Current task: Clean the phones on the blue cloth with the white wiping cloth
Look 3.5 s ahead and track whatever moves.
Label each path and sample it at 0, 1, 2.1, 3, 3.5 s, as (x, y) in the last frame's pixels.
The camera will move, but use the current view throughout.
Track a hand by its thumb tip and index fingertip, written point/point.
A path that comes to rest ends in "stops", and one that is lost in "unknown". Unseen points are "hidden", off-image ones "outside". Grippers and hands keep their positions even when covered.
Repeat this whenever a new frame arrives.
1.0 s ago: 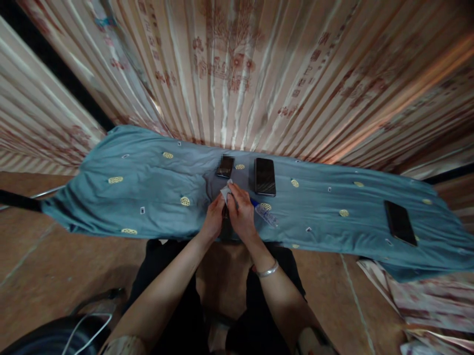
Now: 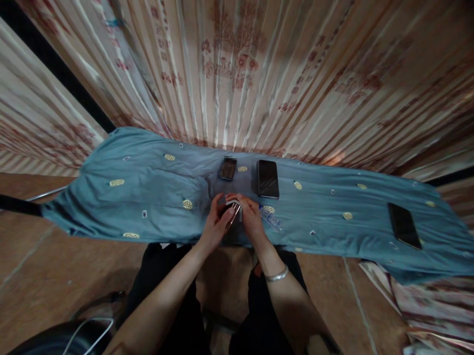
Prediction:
brown checkered flip phone: (230, 212) (230, 219) (221, 224) (223, 212) (223, 206)
left hand: (235, 208)/(226, 195) (236, 217)/(225, 197) (212, 207)/(226, 209) (213, 201)/(224, 201) (214, 195)/(226, 194)
right hand: (237, 194)/(227, 201) (233, 202)/(221, 209) (232, 213)/(227, 204) (239, 221)/(234, 206) (242, 219)/(235, 208)

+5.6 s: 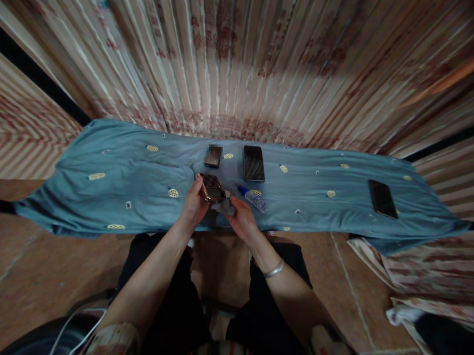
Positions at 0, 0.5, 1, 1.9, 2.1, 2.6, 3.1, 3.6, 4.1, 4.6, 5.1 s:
brown checkered flip phone: (212, 187) (217, 196) (218, 200) (219, 193) (220, 192) (219, 190) (216, 191) (214, 191) (221, 197) stops
white wiping cloth: (224, 205) (223, 193) (222, 190) (212, 211) (214, 205) (214, 202) (221, 200) (225, 200) (230, 196) (224, 195) (223, 195)
left hand: (201, 173)/(211, 174) (206, 184)/(221, 180) (211, 183)/(229, 180) (210, 180)/(225, 185) (212, 181)/(224, 186) (213, 182)/(220, 186) (208, 180)/(219, 181) (205, 180)/(221, 178) (212, 183)/(224, 184) (217, 185)/(229, 188) (215, 185)/(228, 186)
right hand: (229, 196)/(223, 198) (225, 199)/(222, 186) (228, 198)/(218, 185) (216, 215)/(204, 209) (218, 211)/(207, 204) (219, 212)/(207, 207) (226, 210)/(215, 207) (234, 209)/(222, 207) (241, 203)/(228, 196) (227, 207)/(219, 190) (228, 205)/(219, 188)

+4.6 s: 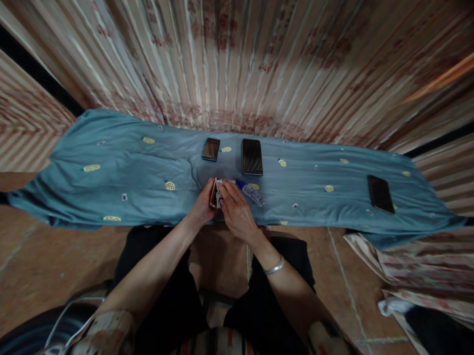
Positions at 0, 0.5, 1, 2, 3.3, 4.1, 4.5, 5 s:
brown checkered flip phone: (217, 193) (217, 193) (216, 188) (221, 181) (220, 195) (206, 187) (203, 188) (206, 191)
white wiping cloth: (220, 188) (219, 189) (228, 188) (230, 183) (223, 181) (212, 180) (206, 181) (210, 178)
left hand: (214, 179)/(226, 181) (212, 178)/(225, 179) (210, 172)/(220, 173) (223, 183)/(221, 179) (224, 184)/(225, 187) (204, 176)/(212, 177) stops
right hand: (223, 200)/(216, 184) (224, 198)/(216, 181) (228, 195)/(225, 179) (230, 187)/(229, 173) (229, 188)/(218, 175) (215, 201)/(205, 181) (212, 201)/(200, 181) (214, 196)/(204, 176)

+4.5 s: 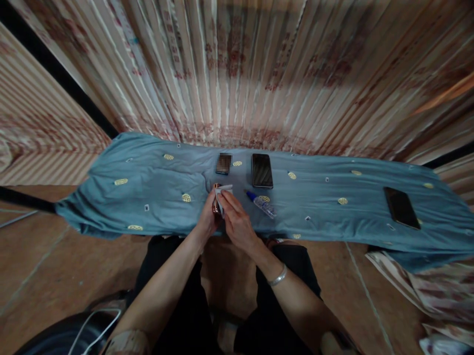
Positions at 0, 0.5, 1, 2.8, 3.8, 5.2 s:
white wiping cloth: (221, 193) (225, 190) (215, 198) (223, 205) (218, 205) (221, 202)
left hand: (216, 188)/(222, 189) (217, 186)/(224, 188) (208, 184)/(221, 190) (203, 184)/(215, 185) (210, 191)/(222, 192) (211, 191)/(224, 188)

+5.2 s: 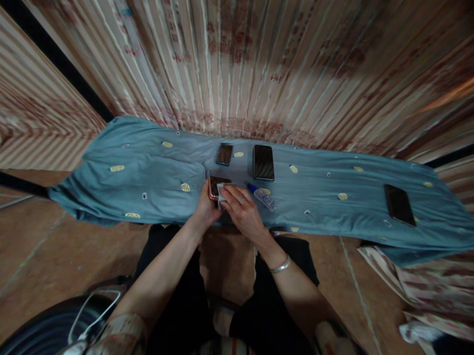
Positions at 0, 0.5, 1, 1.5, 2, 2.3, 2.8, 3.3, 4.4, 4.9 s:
brown checkered flip phone: (218, 187) (216, 186) (219, 188) (228, 195) (230, 202) (228, 199) (224, 196) (224, 195) (209, 189) (211, 190)
white wiping cloth: (221, 192) (230, 195) (232, 196) (240, 190) (234, 189) (239, 194) (237, 190) (236, 192) (231, 206) (227, 200)
left hand: (211, 181)/(224, 179) (206, 178)/(222, 176) (207, 176)/(225, 177) (218, 182)/(232, 185) (234, 186)/(240, 189) (228, 183)/(235, 188) (218, 180)/(228, 185) (216, 179)/(221, 190) (195, 179)/(211, 178) (197, 182)/(213, 179)
right hand: (222, 202)/(217, 190) (231, 199)/(225, 186) (234, 197)/(229, 186) (242, 189)/(235, 179) (239, 192)/(227, 182) (242, 192)/(232, 184) (239, 190)/(232, 181) (237, 191)/(230, 184) (231, 197)/(224, 197) (228, 201)/(221, 194)

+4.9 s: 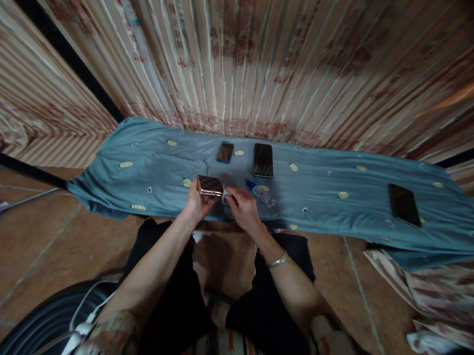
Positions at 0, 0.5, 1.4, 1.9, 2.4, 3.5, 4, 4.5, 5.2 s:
brown checkered flip phone: (210, 185) (211, 189) (213, 190) (214, 190) (214, 189) (214, 187) (222, 184) (225, 190) (231, 199)
white wiping cloth: (225, 195) (221, 196) (221, 193) (211, 193) (214, 193) (219, 196) (218, 193) (225, 185) (236, 189)
left hand: (198, 177)/(212, 175) (203, 181)/(212, 183) (207, 184)/(214, 183) unknown
right hand: (226, 196)/(220, 189) (222, 198)/(213, 193) (226, 199)/(216, 194) (217, 202)/(208, 196) (219, 202)/(210, 196) (224, 202)/(213, 197) (225, 200)/(214, 192) (228, 194)/(220, 185) (238, 185)/(229, 183)

